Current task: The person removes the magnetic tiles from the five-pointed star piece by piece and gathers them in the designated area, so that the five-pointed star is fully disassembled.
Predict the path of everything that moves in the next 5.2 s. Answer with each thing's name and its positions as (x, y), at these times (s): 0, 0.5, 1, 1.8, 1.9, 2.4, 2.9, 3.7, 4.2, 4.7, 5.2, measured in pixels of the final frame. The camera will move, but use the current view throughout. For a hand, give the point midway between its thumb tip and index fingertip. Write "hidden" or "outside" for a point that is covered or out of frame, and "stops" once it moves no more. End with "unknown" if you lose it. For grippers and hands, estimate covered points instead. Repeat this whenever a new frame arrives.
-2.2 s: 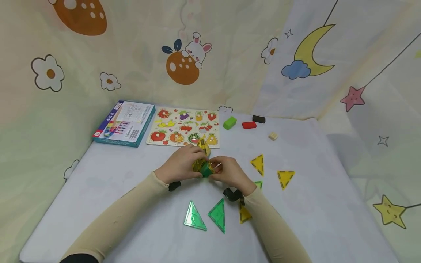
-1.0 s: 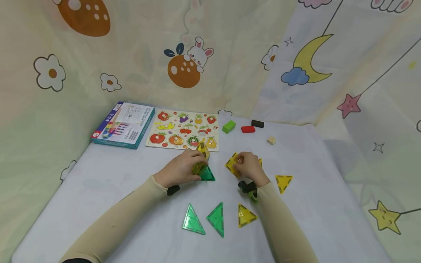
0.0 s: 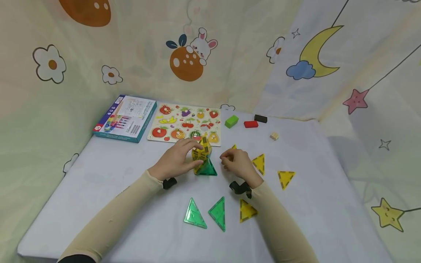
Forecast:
green triangular magnetic tile: (207, 169) (207, 169) (203, 170) (208, 172) (208, 172) (206, 170) (205, 173) (197, 183) (163, 170) (160, 171) (153, 165)
green triangular magnetic tile: hidden hidden (211, 165) (218, 169) (219, 169) (212, 166) (211, 169) (207, 182) (219, 184) (226, 181) (229, 180)
left hand: (204, 158) (201, 162) (202, 164) (203, 162) (203, 161) (206, 161) (207, 166) (198, 176) (168, 164) (170, 160) (204, 157)
right hand: (223, 159) (210, 162) (212, 169) (216, 172) (217, 172) (214, 169) (213, 171) (213, 183) (225, 183) (232, 179) (232, 175)

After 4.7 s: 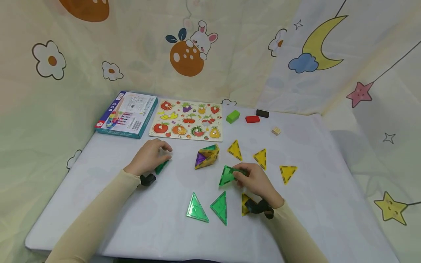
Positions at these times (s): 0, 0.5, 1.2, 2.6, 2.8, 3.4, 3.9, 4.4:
green triangular magnetic tile: (161, 167) (155, 161) stops
yellow triangular magnetic tile: (210, 159) (209, 160) (210, 161) (212, 160) (214, 159) (247, 160) (282, 196) (287, 201)
purple triangular magnetic tile: (201, 159) (200, 160) (204, 168) (207, 171) stops
green triangular magnetic tile: (210, 148) (210, 148) hidden (193, 168) (192, 168) (194, 168) (194, 170) (193, 172)
left hand: (172, 156) (205, 153) (203, 160) (206, 155) (205, 155) (207, 155) (205, 157) (203, 159)
right hand: (234, 174) (234, 171) (230, 167) (216, 159) (218, 158) (252, 159) (284, 192) (290, 195)

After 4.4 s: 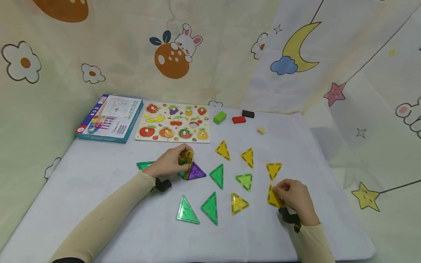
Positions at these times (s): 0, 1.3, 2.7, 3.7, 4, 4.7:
purple triangular magnetic tile: (196, 172) (194, 169) (201, 158) hidden hidden hidden
yellow triangular magnetic tile: (188, 169) (187, 167) (185, 165) (185, 162) (185, 157) (186, 156)
green triangular magnetic tile: (182, 174) (180, 170) (179, 170) (181, 166) stops
right hand: (277, 191) (192, 168) (202, 156) (187, 157) stops

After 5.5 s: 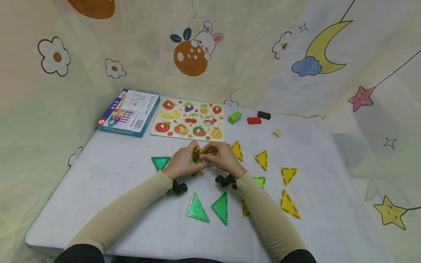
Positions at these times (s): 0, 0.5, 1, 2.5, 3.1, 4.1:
yellow triangular magnetic tile: (200, 154) (206, 160) (213, 164) (211, 181) stops
yellow triangular magnetic tile: (195, 153) (192, 156) (185, 158) (185, 158) (176, 149) (176, 149)
green triangular magnetic tile: (196, 161) (189, 167) (183, 173) (193, 173) stops
left hand: (202, 160) (199, 160) (191, 158) (185, 155) (174, 143) (190, 173)
right hand: (203, 155) (210, 150) (219, 153) (201, 165) (201, 167) (203, 163)

